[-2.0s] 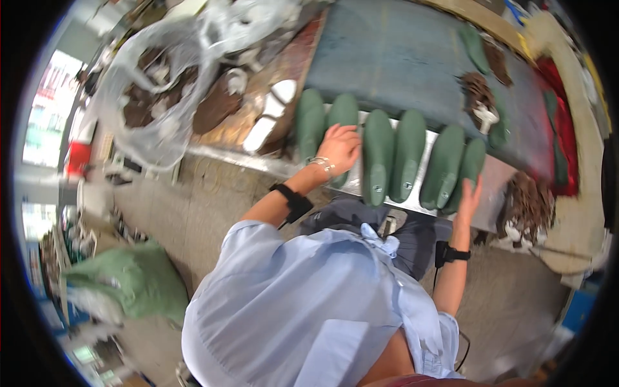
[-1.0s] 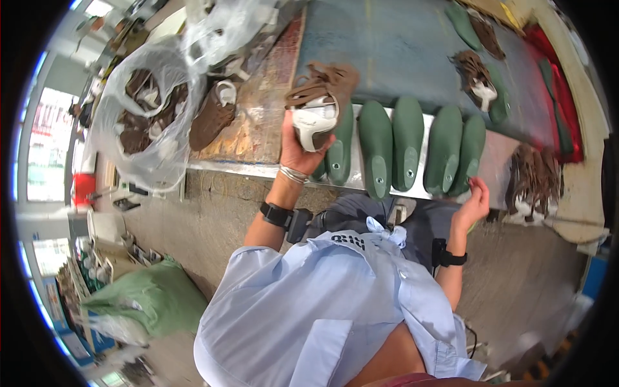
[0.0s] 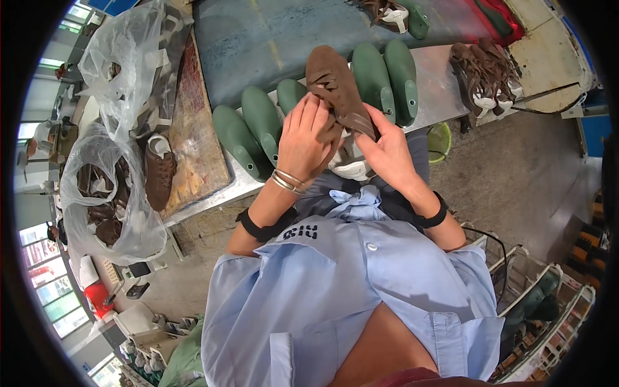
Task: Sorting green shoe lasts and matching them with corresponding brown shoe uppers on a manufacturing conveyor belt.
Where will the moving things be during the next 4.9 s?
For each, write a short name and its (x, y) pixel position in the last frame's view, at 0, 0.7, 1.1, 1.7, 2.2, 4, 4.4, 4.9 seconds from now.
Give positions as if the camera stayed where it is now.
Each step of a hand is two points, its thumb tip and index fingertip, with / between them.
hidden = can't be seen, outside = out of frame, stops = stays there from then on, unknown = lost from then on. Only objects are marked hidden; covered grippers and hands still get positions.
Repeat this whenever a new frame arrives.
brown laced shoe upper: (340, 106) (324, 142) (325, 122) (194, 141) (207, 154) (229, 62) stops
brown laced shoe upper: (472, 77) (472, 77) (472, 77) (472, 77) (472, 77) (476, 70) (398, 114) (206, 123)
left hand: (334, 140)/(330, 99) (273, 88)/(271, 84) (274, 120)/(271, 105) (240, 171)/(226, 158) (247, 174)/(235, 166) (267, 89)/(264, 74) (377, 133)/(375, 77) (199, 130)/(204, 121)
right hand: (362, 135)/(359, 108) (355, 152)/(338, 137) (349, 130)/(338, 119) (313, 127)/(299, 119) (397, 119)/(388, 113) (474, 104)/(474, 96) (453, 110)/(451, 101) (358, 127)/(363, 100)

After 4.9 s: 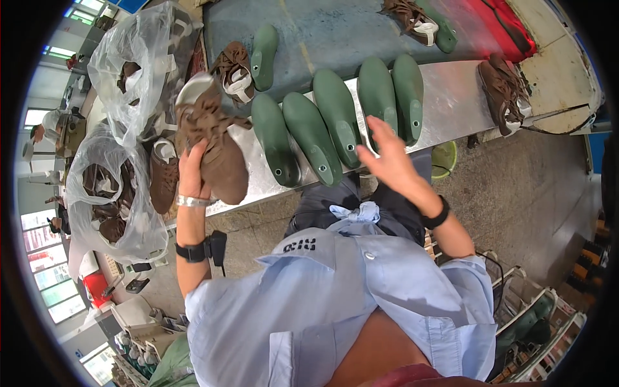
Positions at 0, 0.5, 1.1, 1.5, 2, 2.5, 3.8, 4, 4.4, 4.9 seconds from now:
brown laced shoe upper: (210, 137) (236, 41) (264, 6) outside stops
green shoe last: (276, 138) (276, 138) (276, 138) (276, 138) (276, 138) (276, 138) (287, 132) (303, 120) (311, 122) (311, 122)
green shoe last: (312, 137) (312, 137) (312, 137) (312, 137) (312, 137) (312, 137) (318, 127) (336, 120) (343, 126) (343, 126)
green shoe last: (338, 116) (340, 109) (338, 114) (343, 110) (342, 158) (235, 23) (266, 1) stops
left hand: (203, 143)/(209, 132) (234, 37)/(238, 35) (258, 10)/(244, 15) (321, 92)/(345, 56) (310, 187)/(335, 156) (246, 11)/(229, 24) (312, 151)/(291, 122) (327, 141)/(310, 110) (198, 127)/(187, 126) (188, 160)/(185, 157)
right hand: (361, 148)/(369, 120) (348, 153)/(365, 121) (347, 168)/(365, 132) (350, 148)/(366, 127) (380, 147)/(373, 136) (421, 116)/(412, 114) (325, 164)/(339, 136) (333, 157)/(353, 131) (385, 148)/(385, 131) (379, 152)/(373, 142)

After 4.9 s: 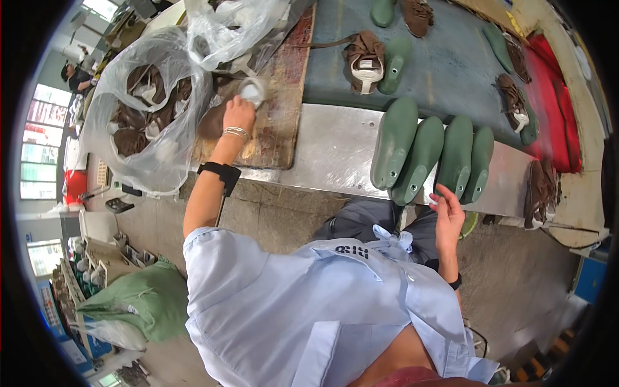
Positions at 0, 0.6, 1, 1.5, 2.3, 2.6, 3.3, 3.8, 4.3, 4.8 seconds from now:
brown laced shoe upper: (230, 108) (313, 142) (317, 138) (327, 135) (322, 137) (324, 135) (309, 140) stops
green shoe last: (395, 64) (395, 64) (395, 64) (395, 64) (395, 64) (395, 64) (395, 64) (411, 61) (406, 59) (404, 63)
left hand: (249, 113)/(247, 109) (282, 150)/(290, 138) (293, 183)/(302, 154) (312, 183)/(310, 174) (325, 176)/(317, 169) (328, 171)/(328, 163) (380, 117)/(385, 104) (411, 76)/(403, 55) (408, 72)/(397, 54) (402, 65)/(387, 47)
right hand: (442, 198)/(439, 186) (431, 211)/(425, 203) (459, 200)/(455, 189) (489, 215)/(486, 207) (506, 199)/(504, 192) (498, 190)/(503, 186) (492, 189)/(500, 183) stops

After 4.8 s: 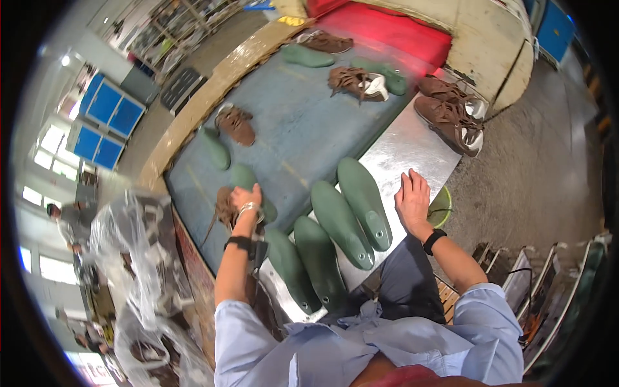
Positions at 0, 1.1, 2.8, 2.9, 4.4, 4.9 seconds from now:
brown laced shoe upper: (358, 83) (365, 79) (350, 96) (357, 89) (383, 66) (383, 66)
green shoe last: (251, 191) (265, 181) stops
left hand: (256, 188)/(236, 188) (264, 160)/(262, 145) (230, 144)/(226, 130) (232, 149)/(230, 138) (182, 358)/(183, 366) (165, 372)/(161, 375)
right hand: (405, 190)/(409, 175) (379, 99)/(376, 84) (381, 112)/(382, 106) (379, 101)/(378, 95) (432, 229)/(427, 217) (413, 258)/(406, 245)

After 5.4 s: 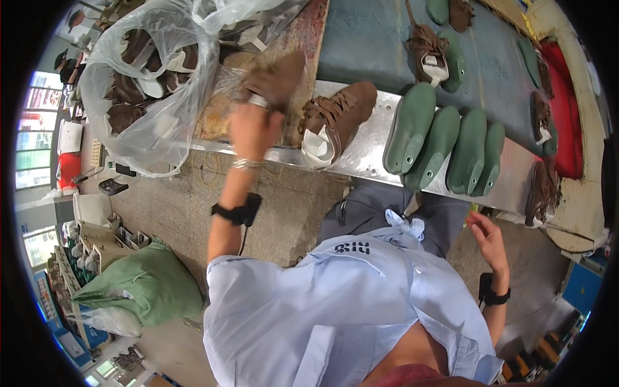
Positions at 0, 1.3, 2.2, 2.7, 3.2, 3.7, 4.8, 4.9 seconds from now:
brown laced shoe upper: (271, 83) (288, 93) stops
brown laced shoe upper: hidden outside outside (504, 163) (507, 179) (515, 148) (517, 177) (522, 174)
left hand: (274, 121)/(263, 122) outside (351, 14)/(353, 1) (464, 195)/(486, 177) (393, 155)/(405, 145) (352, 154)/(356, 130) (314, 156)/(325, 130) (312, 162)/(322, 134)
right hand: (474, 227)/(472, 215) (467, 209)/(466, 206) (460, 185)/(463, 148) (510, 186)/(507, 178) (511, 196)/(511, 191) (526, 176)/(524, 170) (526, 194)/(528, 189) (529, 191)/(529, 188)

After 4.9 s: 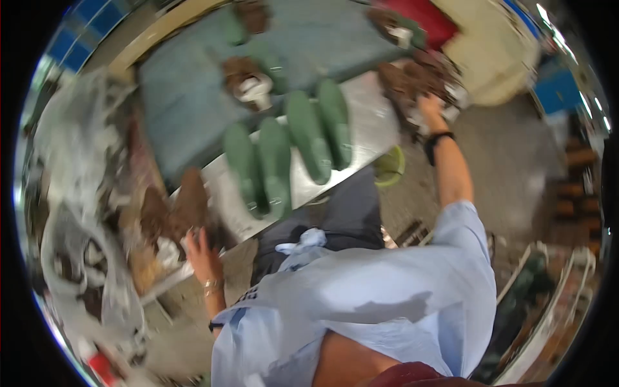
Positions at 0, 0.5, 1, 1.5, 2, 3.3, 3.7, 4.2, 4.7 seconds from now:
brown laced shoe upper: hidden hidden hidden (86, 130) (82, 141) (287, 153) (384, 110) (390, 108) (392, 105)
left hand: (214, 251)/(201, 229) (213, 242)/(198, 224) (57, 146)/(56, 141) (100, 113)/(81, 129) (70, 148)/(66, 149) (178, 203)/(197, 183) (187, 222)/(188, 201) (172, 238)/(165, 220) (109, 239)/(97, 238)
right hand: (421, 99)/(420, 97) (384, 131)/(373, 117) (400, 145)/(390, 130) (399, 141)/(390, 132) (388, 153)/(379, 147) (364, 175)/(345, 141) (414, 127)/(405, 125) (415, 121)/(413, 131) (445, 136)/(443, 138)

